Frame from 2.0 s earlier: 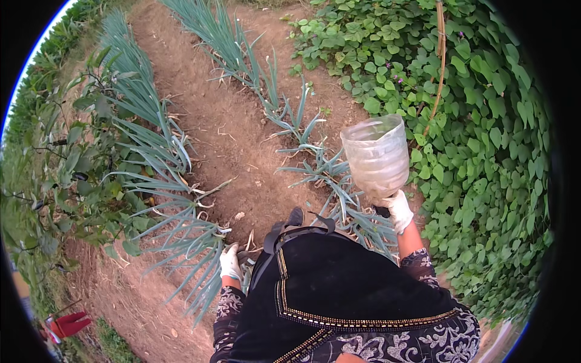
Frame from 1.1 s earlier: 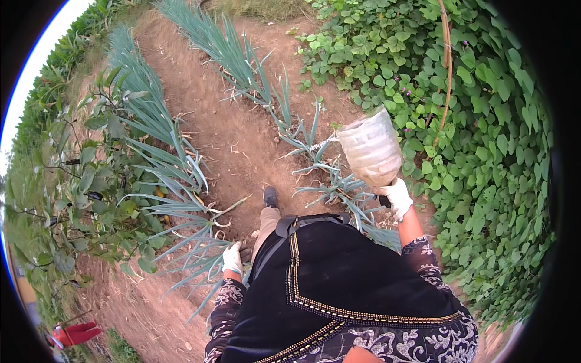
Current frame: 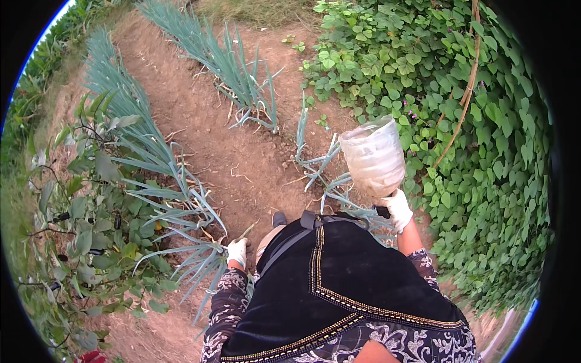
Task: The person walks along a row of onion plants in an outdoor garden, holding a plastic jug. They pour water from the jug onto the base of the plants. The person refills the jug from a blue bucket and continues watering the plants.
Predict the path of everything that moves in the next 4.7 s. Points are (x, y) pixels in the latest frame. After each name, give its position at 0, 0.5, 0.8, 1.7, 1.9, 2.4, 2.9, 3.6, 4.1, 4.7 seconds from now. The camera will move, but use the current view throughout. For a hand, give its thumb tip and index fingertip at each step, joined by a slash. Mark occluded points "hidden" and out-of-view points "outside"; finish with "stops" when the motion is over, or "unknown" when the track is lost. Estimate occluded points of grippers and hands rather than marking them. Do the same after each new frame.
cut-off clear plastic jug: (374, 160) (344, 125) (341, 117) (304, 101) (305, 100) (294, 72) (277, 56) (268, 45) (263, 40) (242, 19)
left hand: (246, 239)/(246, 238) (235, 244)/(238, 245) (230, 234)/(231, 234) (211, 201)/(213, 201) (208, 184)/(209, 183) (199, 140)/(201, 139) (189, 108)/(193, 108) (183, 97)/(186, 97) (184, 97)/(187, 98) (178, 100)/(181, 100)
right hand: (374, 200)/(377, 186) (359, 162)/(360, 151) (349, 154)/(351, 144) (318, 132)/(322, 125) (318, 131)/(323, 123) (300, 103)/(305, 94) (289, 80)/(294, 73) (271, 66)/(279, 63) (275, 57)/(279, 52) (259, 27)/(269, 23)

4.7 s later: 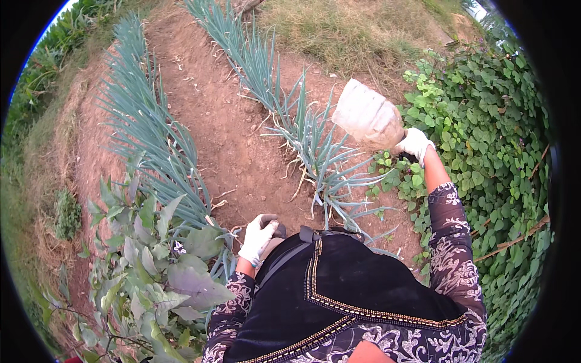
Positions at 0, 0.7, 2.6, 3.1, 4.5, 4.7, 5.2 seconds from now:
cut-off clear plastic jug: (369, 117) (375, 118) (403, 313) (338, 362) outside outside outside
left hand: (276, 223)/(277, 218) (278, 218)/(280, 213) (349, 241)/(349, 238) (369, 248)/(368, 248) (388, 316)/(387, 314) (392, 333)/(391, 331) (404, 351)/(402, 350)
right hand: (395, 153)/(400, 144) (399, 155)/(405, 144) (378, 315)/(381, 316) (324, 349)/(323, 353) outside outside outside

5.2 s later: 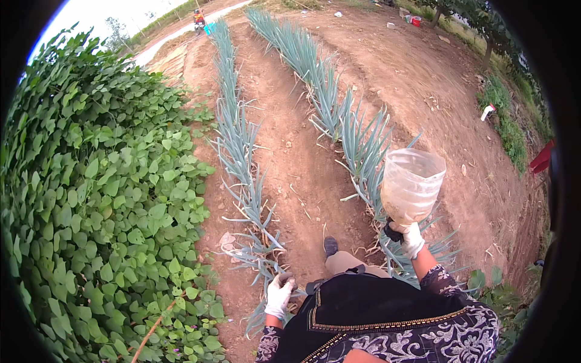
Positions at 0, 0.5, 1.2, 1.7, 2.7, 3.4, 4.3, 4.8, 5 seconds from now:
cut-off clear plastic jug: (410, 188) (378, 131) (373, 103) (330, 78) (251, 59) (226, 56) (226, 47) (230, 39) (229, 40)
left hand: (292, 279)/(292, 276) (271, 206)/(270, 204) (274, 154)/(274, 155) (255, 125)/(256, 128) (242, 61)/(246, 65) (223, 58)/(225, 62) (222, 50)/(225, 51) (226, 41)/(229, 43) (225, 42)/(228, 45)
right hand: (391, 228)/(394, 210) (362, 159)/(365, 147) (356, 129)/(358, 120) (324, 94)/(327, 89) (268, 57)/(266, 53) (290, 47)/(290, 51) (318, 47)/(321, 50) (312, 37)/(317, 34) (305, 45)/(309, 45)

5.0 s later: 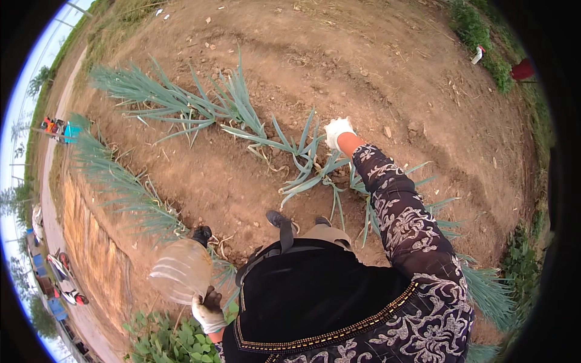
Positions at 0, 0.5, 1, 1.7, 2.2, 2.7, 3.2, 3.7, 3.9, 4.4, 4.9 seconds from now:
cut-off clear plastic jug: (182, 270) (191, 267) (190, 287) (195, 286) (200, 288) (200, 292) (185, 260) (167, 246) (161, 238) (130, 226) (123, 210)
left hand: (195, 293)/(201, 287) (201, 290)/(207, 284) (204, 308)/(209, 303) (209, 309)/(215, 301) (213, 309)/(219, 304) (213, 312)/(218, 307) (194, 280)/(201, 275) (175, 263)/(181, 259) (169, 256)/(176, 251) (134, 242)/(141, 237) (127, 223)/(132, 223)
right hand: (333, 141)/(331, 130) (338, 117)/(340, 102) (329, 139)/(327, 132) (312, 157)/(310, 150) (266, 201)/(263, 197) (299, 200)/(301, 198) (250, 179)/(245, 164) (247, 165)/(243, 162) (238, 154)/(238, 146) (233, 101)/(239, 94) (192, 105)/(194, 105)

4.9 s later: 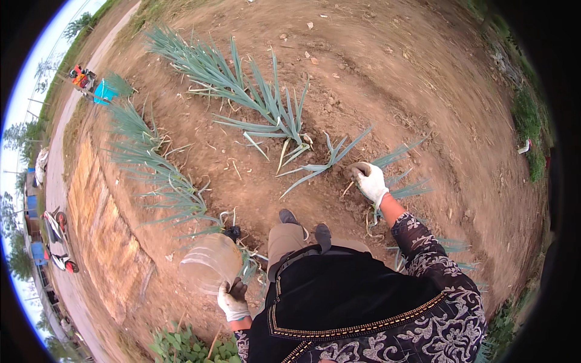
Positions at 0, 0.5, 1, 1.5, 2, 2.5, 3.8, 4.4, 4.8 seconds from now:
cut-off clear plastic jug: (212, 262) (184, 206) (162, 197) (167, 190) (162, 183) (156, 176) (139, 161) (126, 139) (125, 132)
left hand: (222, 282)/(227, 281) (190, 226)/(196, 226) (165, 215)/(172, 216) (169, 208)/(176, 209) (164, 203)/(174, 200) (158, 192)/(165, 192) (143, 173)/(147, 173) (127, 148)/(132, 148) (124, 140)/(129, 141)
right hand: (354, 171)/(351, 168) (281, 134)/(288, 132) (292, 133)/(300, 142) (302, 140)/(299, 146) (283, 132)/(283, 119) (272, 66)/(277, 58) (215, 71)/(219, 65) (191, 39)/(194, 36) (212, 55)/(215, 54)

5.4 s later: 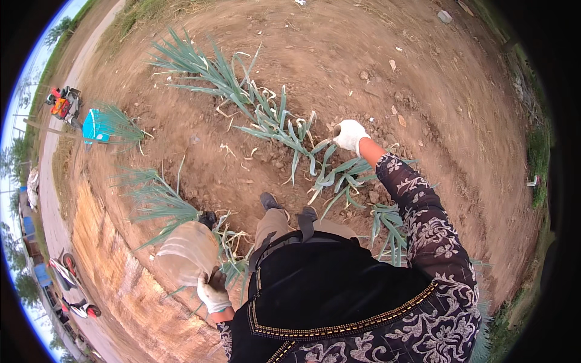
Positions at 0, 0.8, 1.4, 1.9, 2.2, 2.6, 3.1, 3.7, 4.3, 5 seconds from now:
cut-off clear plastic jug: (189, 251) (165, 226) (168, 221) (168, 229) (168, 235) (169, 227) (173, 220) (175, 225) (173, 211) (164, 198)
left hand: (199, 274)/(206, 266) (169, 249)/(176, 246) (170, 243)/(177, 241) (168, 250)/(179, 247) (168, 256)/(179, 253) (169, 248)/(179, 246) (177, 242)/(183, 240) (178, 243)/(184, 241) (179, 228)/(182, 226) (172, 212)/(176, 210)
right hand: (335, 140)/(336, 136) (310, 133)/(315, 129) (323, 149)/(324, 150) (306, 128)/(309, 116) (308, 139)/(310, 139) (313, 152)/(314, 152) (324, 132)/(337, 123) (316, 133)/(319, 133) (272, 124)/(280, 123) (294, 135)/(302, 134)

